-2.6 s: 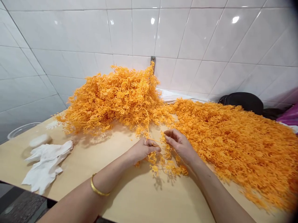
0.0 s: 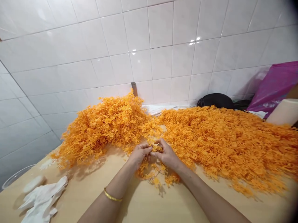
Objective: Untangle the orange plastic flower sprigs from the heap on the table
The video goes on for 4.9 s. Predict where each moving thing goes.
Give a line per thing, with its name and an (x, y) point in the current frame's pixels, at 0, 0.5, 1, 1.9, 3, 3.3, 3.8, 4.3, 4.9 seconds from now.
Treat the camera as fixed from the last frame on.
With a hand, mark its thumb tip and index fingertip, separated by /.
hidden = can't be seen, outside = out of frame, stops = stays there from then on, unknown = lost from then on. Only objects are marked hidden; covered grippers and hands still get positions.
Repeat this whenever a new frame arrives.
orange plastic flower sprig: (150, 166) (148, 166) (148, 168) (148, 169) (149, 172) (150, 174) (150, 175) (152, 177) (151, 181)
left hand: (154, 148)/(153, 150) (153, 147)/(152, 149) (148, 142)/(149, 147) (150, 144)/(152, 148) (151, 145)/(148, 148) (150, 146)/(149, 147) (155, 147)/(153, 149) (155, 146)/(155, 148) (157, 150)/(152, 152)
right hand: (153, 152)/(154, 146) (153, 146)/(154, 149) (174, 133)/(178, 127) (155, 143)/(155, 148) (151, 149)/(146, 147) (151, 147)/(149, 149) (157, 139)/(159, 146) (164, 135)/(164, 137) (160, 138)/(162, 140)

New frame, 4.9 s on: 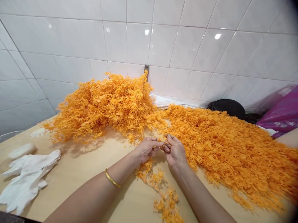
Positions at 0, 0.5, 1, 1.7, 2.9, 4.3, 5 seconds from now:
orange plastic flower sprig: (152, 175) (149, 177) (148, 177) (143, 159) (156, 156) (156, 154) (154, 151)
small orange flower cluster: (172, 216) (172, 216) (172, 216) (172, 216) (172, 216) (172, 216) (133, 190)
left hand: (164, 145)/(158, 146) (167, 150)/(162, 151) (159, 141)/(158, 143) (139, 123)/(138, 125) (157, 144)/(157, 142) (150, 139)/(148, 143) (151, 138)/(149, 142)
right hand: (169, 133)/(170, 135) (158, 141)/(158, 146) (188, 129)/(189, 137) (147, 158)/(145, 162) (159, 144)/(162, 145) (177, 137)/(175, 132) (143, 186)/(145, 193)

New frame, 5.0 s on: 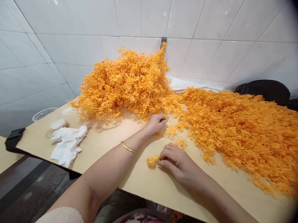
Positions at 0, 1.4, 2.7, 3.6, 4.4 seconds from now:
orange plastic flower sprig: (170, 133) (169, 133) (182, 126) (172, 146) (161, 146)
left hand: (167, 120)/(165, 124) (168, 116)/(166, 121) (187, 130)/(187, 134) (176, 128)/(173, 127) (176, 129)/(174, 130)
right hand: (163, 160)/(164, 165) (177, 128)/(174, 124) (184, 125)/(185, 133) (177, 128)/(178, 121) (194, 116)/(193, 122)

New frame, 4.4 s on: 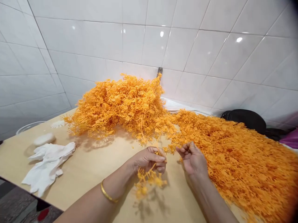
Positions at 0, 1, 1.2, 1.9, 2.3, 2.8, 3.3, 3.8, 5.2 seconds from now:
orange plastic flower sprig: (151, 173) (175, 166) (169, 171) (167, 171) (163, 160) (169, 159) (171, 158) (163, 154) (165, 154)
left hand: (166, 156)/(165, 155) (166, 144)/(171, 147) (172, 152)/(172, 153) (173, 153)/(171, 158) (163, 141)/(164, 145) (161, 139)/(162, 142) (173, 159)/(171, 159) (170, 151)/(168, 153) (170, 150)/(168, 153)
right hand: (185, 142)/(184, 147) (179, 145)/(177, 150) (175, 146)/(173, 151) (172, 146)/(170, 153) (181, 145)/(181, 140) (171, 151)/(171, 152) (173, 148)/(173, 153) (190, 142)/(190, 143) (181, 143)/(181, 152)

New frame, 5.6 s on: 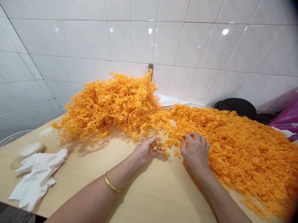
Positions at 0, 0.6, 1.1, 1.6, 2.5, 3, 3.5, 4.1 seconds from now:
orange plastic flower sprig: (156, 147) (159, 145) (157, 145) (154, 149) (163, 146) (162, 152) (161, 159) (160, 204)
left hand: (157, 137)/(160, 139) (156, 135)/(159, 138) (154, 134)/(157, 136) (154, 136)/(159, 139) (159, 137)/(166, 138) unknown
right hand: (184, 139)/(183, 140) (167, 146)/(167, 150) (158, 150)/(162, 153) (157, 158)/(163, 166) (160, 147)/(160, 144) (156, 172)/(164, 175) (196, 145)/(198, 152) (158, 189)/(164, 202)

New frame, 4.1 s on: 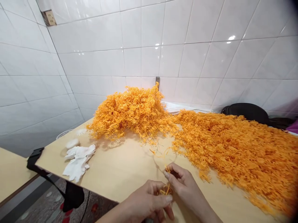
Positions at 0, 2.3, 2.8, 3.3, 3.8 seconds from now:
long orange plastic flower sprig: hidden hidden (148, 132) (164, 128) (172, 124)
left hand: (173, 196)/(174, 199) (160, 129)/(161, 133) (142, 121)/(144, 104) (139, 120)/(143, 107) (143, 120)/(146, 108)

